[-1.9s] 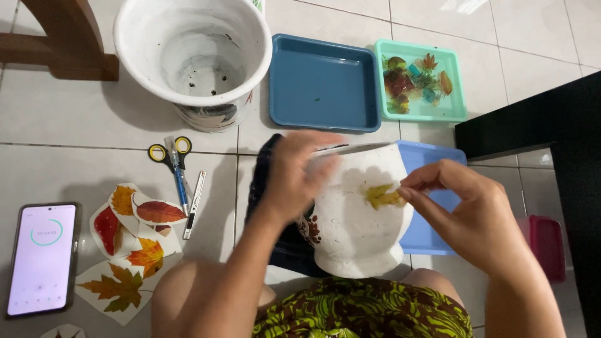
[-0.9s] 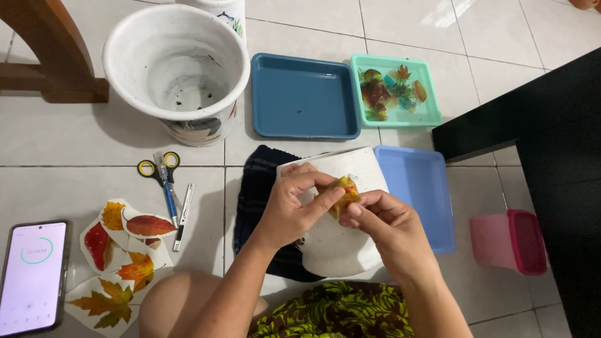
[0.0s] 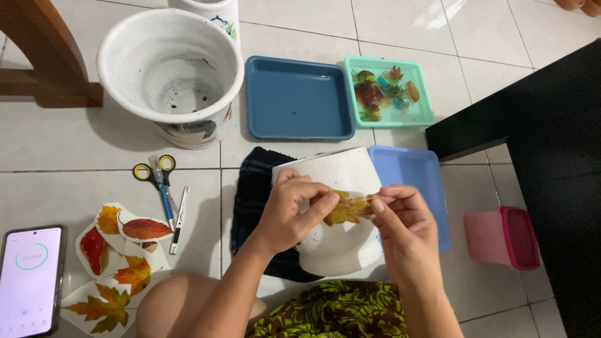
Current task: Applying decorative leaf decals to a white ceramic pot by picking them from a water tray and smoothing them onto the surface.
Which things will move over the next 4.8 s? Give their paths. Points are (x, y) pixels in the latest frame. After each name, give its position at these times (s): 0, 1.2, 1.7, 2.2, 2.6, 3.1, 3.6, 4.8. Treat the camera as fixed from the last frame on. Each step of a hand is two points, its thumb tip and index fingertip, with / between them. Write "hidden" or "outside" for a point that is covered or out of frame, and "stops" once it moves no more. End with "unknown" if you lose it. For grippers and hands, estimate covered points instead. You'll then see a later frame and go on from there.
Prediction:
yellow-green maple leaf decal: (347, 208) (299, 119) stops
golden yellow serrated leaf decal: (370, 114) (370, 114) (370, 114) (380, 109) (395, 87) (395, 59) (391, 103) (399, 184)
teal leaf decal: hidden hidden hidden hidden hidden (410, 62) hidden (396, 201)
left hand: (334, 201)/(338, 206) (257, 149)/(263, 153) (261, 165)/(260, 172) stops
right hand: (379, 206)/(382, 192) (389, 65)/(395, 64) (375, 111)/(383, 123) (388, 116)/(397, 109) (408, 84)/(408, 87) (412, 64)/(420, 55) (402, 108)/(408, 95) (405, 194)/(407, 188)

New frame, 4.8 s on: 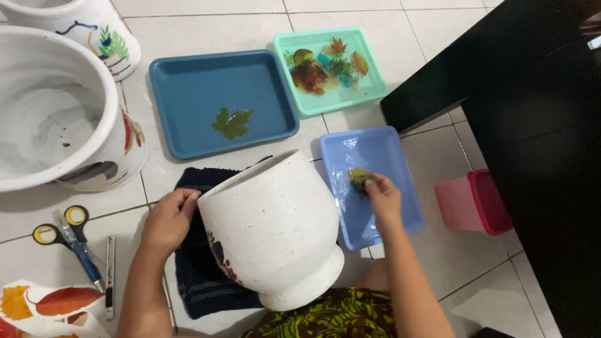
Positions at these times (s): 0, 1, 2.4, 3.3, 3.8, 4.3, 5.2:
golden yellow serrated leaf decal: (359, 178) (350, 167) (354, 164) (259, 210) (262, 214) (263, 236) (254, 255)
teal leaf decal: (362, 191) (363, 168) (353, 213) stops
left hand: (194, 196)/(198, 198) (197, 194)/(200, 197) (193, 192)/(197, 193) (185, 195)/(195, 188) (186, 195)/(194, 188) stops
right hand: (370, 184)/(371, 176) (355, 200)/(344, 173) (362, 158)/(366, 160) (273, 217)/(293, 187) (275, 251)/(268, 224) (271, 272)/(269, 239) (277, 269)/(275, 243)

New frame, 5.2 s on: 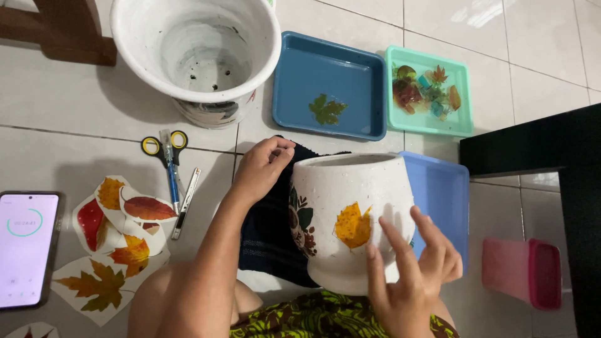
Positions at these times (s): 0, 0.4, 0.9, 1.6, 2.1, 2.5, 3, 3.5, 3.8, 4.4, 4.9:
golden yellow serrated leaf decal: (353, 225) (354, 220) (355, 216) (337, 214) (335, 214) (336, 211) (341, 225) (341, 202) stops
right hand: (370, 245)/(380, 221) (363, 230)/(365, 198) (371, 239)/(371, 213) (356, 232)/(359, 203) (351, 226)/(348, 201) (349, 236)/(342, 217) (350, 234)/(347, 214) (338, 207)/(339, 188) (450, 200)/(457, 180) (413, 226)/(412, 230) (418, 220)/(427, 216)

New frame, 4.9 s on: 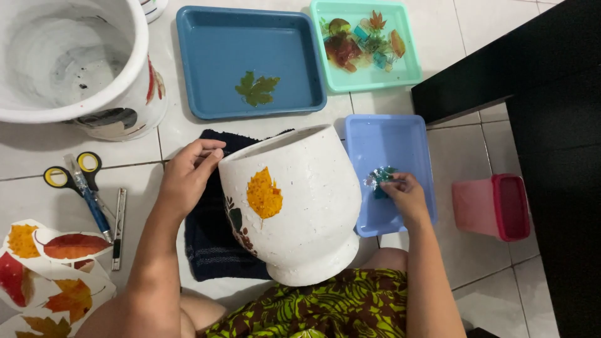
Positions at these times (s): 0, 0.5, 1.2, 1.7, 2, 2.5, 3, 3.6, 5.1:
right hand: (381, 183)/(390, 176) (397, 173)/(413, 176) (398, 187)/(394, 176) (376, 181)/(380, 183) (394, 176)/(395, 177) (401, 181)/(402, 180) (394, 180)/(400, 185) (402, 184)/(403, 183) (400, 184)/(404, 190)

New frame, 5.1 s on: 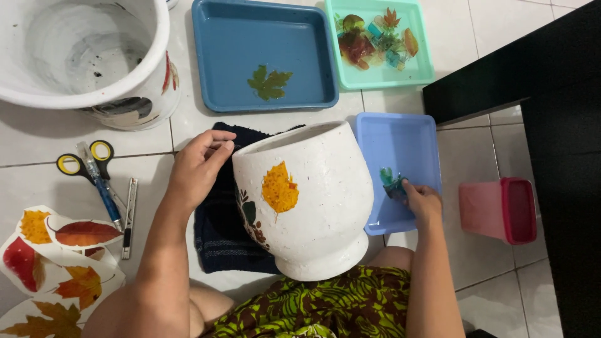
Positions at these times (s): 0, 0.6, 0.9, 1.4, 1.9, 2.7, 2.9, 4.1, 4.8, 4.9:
teal leaf decal: (393, 185) (392, 191) (391, 191) (389, 192) (386, 199) (386, 182) (384, 181) (378, 179) (372, 171) (372, 169)
right hand: (406, 183)/(410, 190) (400, 177)/(404, 171) (395, 180)/(399, 178) (409, 177)/(409, 179) (390, 193)/(396, 192) (371, 201)/(373, 188) (371, 197)/(373, 187) (372, 183)/(373, 168) (385, 173)/(385, 182) (381, 170)/(382, 178)

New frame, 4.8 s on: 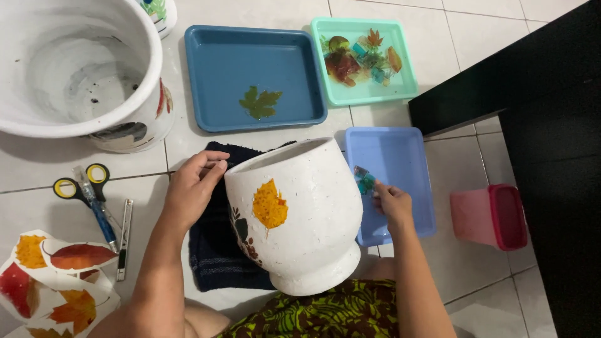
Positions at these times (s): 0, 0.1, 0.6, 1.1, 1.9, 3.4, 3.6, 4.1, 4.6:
teal leaf decal: (365, 181) (365, 179) (367, 166) (353, 58) (248, 59) stops
red-orange oval leaf decal: (393, 60) (393, 60) (393, 60) (393, 60) (393, 60) (401, 42) (410, 37) (413, 123) (313, 230)
left hand: (223, 164)/(228, 157) (224, 165)/(229, 158) (224, 164)/(228, 157) (221, 163)/(222, 159) (226, 162)/(228, 160) (213, 153)/(217, 158) (213, 150)/(218, 153) (223, 150)/(227, 145) (206, 159)/(212, 156)
right hand: (377, 183)/(377, 192) (373, 180)/(374, 188) (375, 176)/(378, 177) (357, 76)/(362, 64) (376, 187)/(377, 173) (408, 46)/(403, 48) (418, 47)/(412, 42) (415, 146)/(414, 127) (302, 284)/(317, 233)

